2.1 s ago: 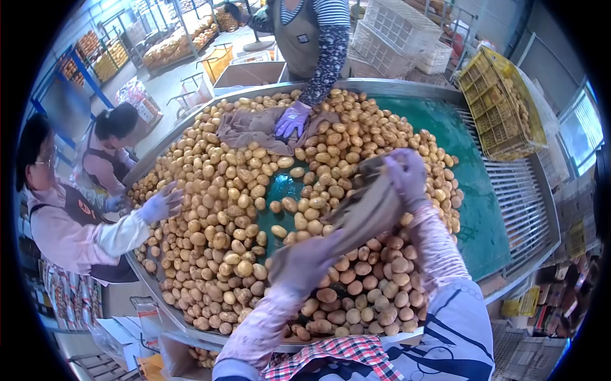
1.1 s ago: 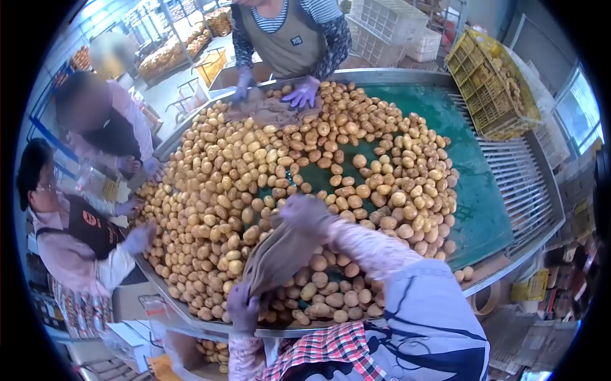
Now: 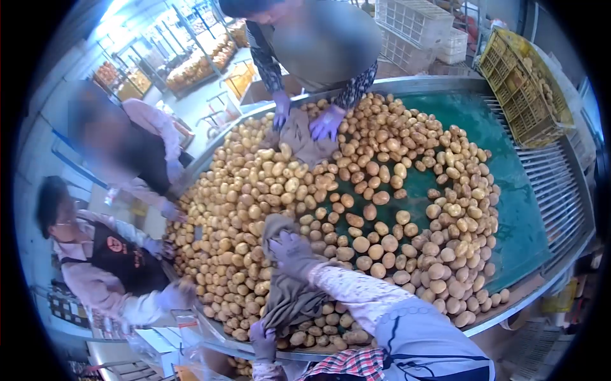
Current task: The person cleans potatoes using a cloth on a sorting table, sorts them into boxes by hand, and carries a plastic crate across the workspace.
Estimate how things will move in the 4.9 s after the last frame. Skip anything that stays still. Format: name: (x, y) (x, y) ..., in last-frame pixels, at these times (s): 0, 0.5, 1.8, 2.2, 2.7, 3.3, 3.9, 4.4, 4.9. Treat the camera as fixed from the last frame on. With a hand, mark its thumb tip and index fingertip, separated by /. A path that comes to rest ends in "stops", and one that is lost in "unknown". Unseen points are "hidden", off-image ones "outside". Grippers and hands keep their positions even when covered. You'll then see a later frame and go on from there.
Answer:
grey-brown cloth: (289, 286) (390, 250) (352, 256) (290, 268) (273, 274) (266, 247) (271, 248) (271, 260) (258, 234)
left hand: (271, 329)/(265, 320) (372, 284)/(374, 280) (315, 297)/(312, 288) (255, 290)/(255, 288) (255, 279)/(226, 264) (259, 227)/(237, 199) (257, 251)/(252, 238) (267, 276)/(251, 245) (247, 229)/(229, 219)
right hand: (276, 259)/(275, 242) (412, 208)/(426, 188) (382, 246)/(388, 226) (301, 247)/(312, 227) (270, 264)/(262, 233) (247, 213)/(241, 192) (260, 245)/(258, 228) (263, 269)/(254, 239) (244, 225)/(241, 200)

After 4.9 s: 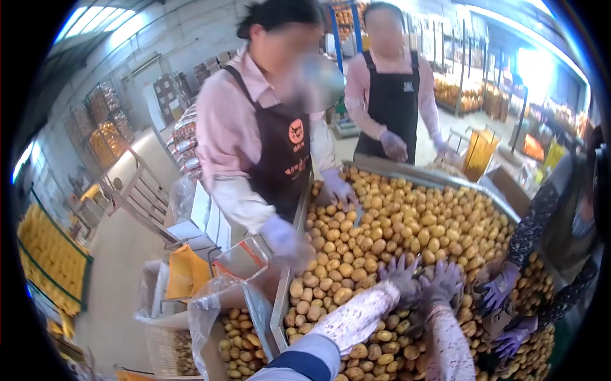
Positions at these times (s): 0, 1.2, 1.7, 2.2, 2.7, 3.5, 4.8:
grey-brown cloth: (420, 300) (427, 285) (413, 338) (400, 361) (407, 322) outside (399, 357)
left hand: (420, 286)/(415, 258) (406, 308)/(414, 269) (394, 362)/(408, 334) outside/(389, 360) (394, 344)/(402, 307) outside outside/(356, 372)
right hand: (421, 281)/(442, 261) (408, 295)/(422, 274) (411, 357)/(423, 342) outside/(412, 361) (409, 329)/(419, 323) outside (452, 312)/(456, 300)

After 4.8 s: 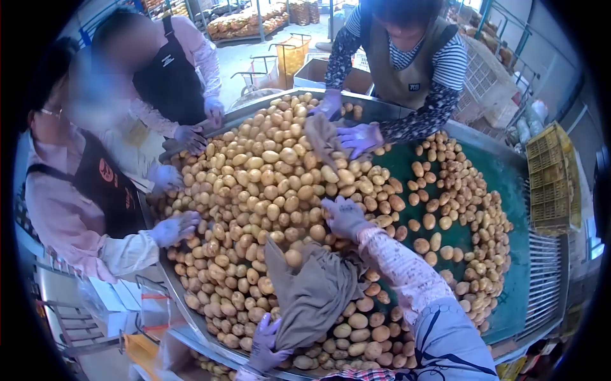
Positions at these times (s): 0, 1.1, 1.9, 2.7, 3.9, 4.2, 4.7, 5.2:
grey-brown cloth: (313, 293) (275, 360) (277, 334) (294, 322) (269, 352) (260, 291) (288, 313) (235, 333)
oblong yellow potato: hidden (256, 320) (268, 316) (270, 328) (235, 352) (232, 346) (219, 332) (219, 358)
left hand: (295, 351)/(290, 333) (225, 323)/(245, 308) (247, 308)/(265, 296) (240, 311)/(265, 317) (210, 342)/(219, 326) (211, 347)/(215, 329) (198, 334)/(205, 314) (198, 353)/(206, 337)
right hand: (329, 221)/(325, 207) (325, 301)/(324, 305) (284, 290)/(292, 266) (315, 283)/(313, 272) (312, 343)/(310, 311) (262, 290)/(262, 255) (325, 318)/(327, 297) (253, 307)/(255, 291)

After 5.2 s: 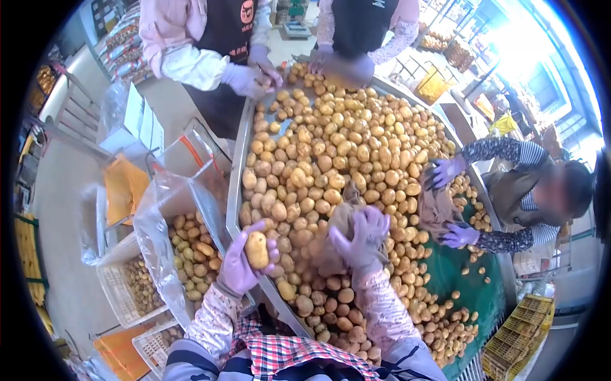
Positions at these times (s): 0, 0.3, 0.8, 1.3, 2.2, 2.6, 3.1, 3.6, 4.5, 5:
grey-brown cloth: (344, 238) (334, 244) (334, 244) (334, 244) (342, 260) (350, 263) (360, 273) (359, 218) (353, 229) (360, 250)
oblong yellow potato: (257, 250) (263, 266) (251, 254) (233, 244) (276, 279) (239, 302) (232, 320) (235, 248) (150, 304) (197, 254)
small round blemished potato: hidden hidden hidden hidden (295, 267) (261, 283) (237, 300) (249, 219) hidden hidden
left hand: (241, 230)/(262, 221) (249, 247)/(271, 245) (241, 230)/(263, 237) (210, 220)/(300, 285) (281, 252)/(312, 242) (238, 273)/(277, 256) (218, 288)/(252, 286) (231, 213)/(250, 195) (131, 298)/(137, 284) (184, 254)/(191, 224)
right hand: (335, 229)/(351, 218) (314, 186)/(317, 167) (312, 188)/(320, 176) (313, 188)/(322, 178) (347, 246)/(367, 217) (360, 276)/(373, 262) (344, 310)/(369, 278) (368, 220)/(385, 196) (362, 242)/(372, 229) (352, 261)/(376, 237)

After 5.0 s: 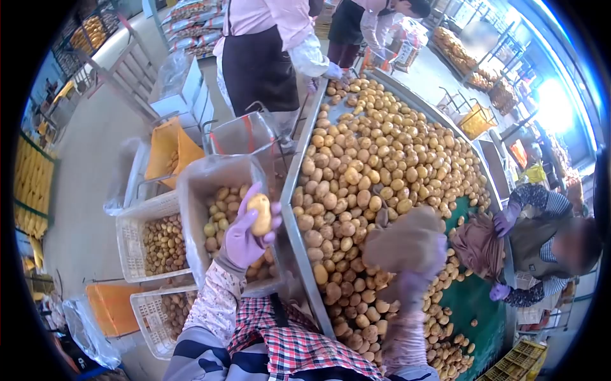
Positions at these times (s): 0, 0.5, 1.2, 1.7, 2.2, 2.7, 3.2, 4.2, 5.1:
grey-brown cloth: (403, 243) (369, 190) (368, 268) (375, 286) (450, 303) (412, 180) (414, 171) (432, 327) (474, 338)
oblong yellow potato: (259, 214) (287, 245) (226, 268) (215, 268) hidden hidden hidden hidden hidden
left hand: (249, 209)/(258, 186) (281, 225)/(294, 225) (206, 253)/(224, 245) (178, 262)/(202, 246) (294, 260)/(285, 225) (366, 217)/(368, 192) (383, 207)/(383, 176) (387, 325)/(400, 311) (433, 343)/(448, 329)
right hand: (396, 249)/(418, 233) (365, 201)/(385, 184) (392, 282)/(403, 266) (429, 283)/(436, 262) (458, 295)/(469, 267) (387, 200)/(409, 185) (393, 191)/(410, 182) (413, 314)/(434, 307) (454, 349)/(456, 344)

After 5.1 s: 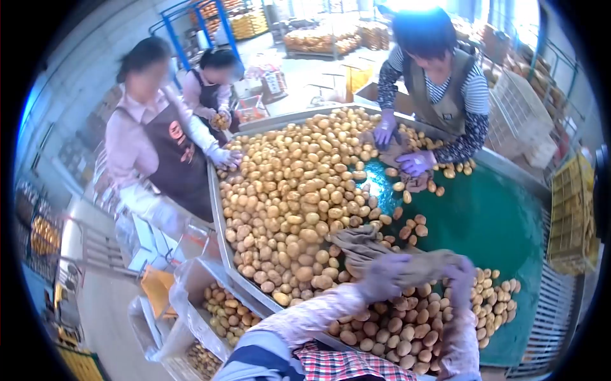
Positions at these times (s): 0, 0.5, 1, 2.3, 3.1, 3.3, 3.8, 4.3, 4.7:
grey-brown cloth: (396, 259) (443, 285) (328, 235) (334, 230) (503, 312) (488, 318) (409, 267) (298, 232) (376, 270)
left hand: (407, 284)/(412, 261) (417, 307)/(417, 296) (285, 253)/(279, 239) (302, 260)/(295, 256) (488, 333)/(496, 325) (469, 333)/(475, 328) (372, 279)/(378, 268) (258, 231)/(257, 221) (373, 305)/(379, 283)
right hand: (447, 270)/(447, 263) (455, 285)/(465, 273) (320, 229)/(334, 222) (324, 220)/(336, 202) (525, 307)/(530, 304) (509, 306)/(520, 304) (426, 249)/(445, 238) (318, 242)/(324, 217) (412, 282)/(417, 276)

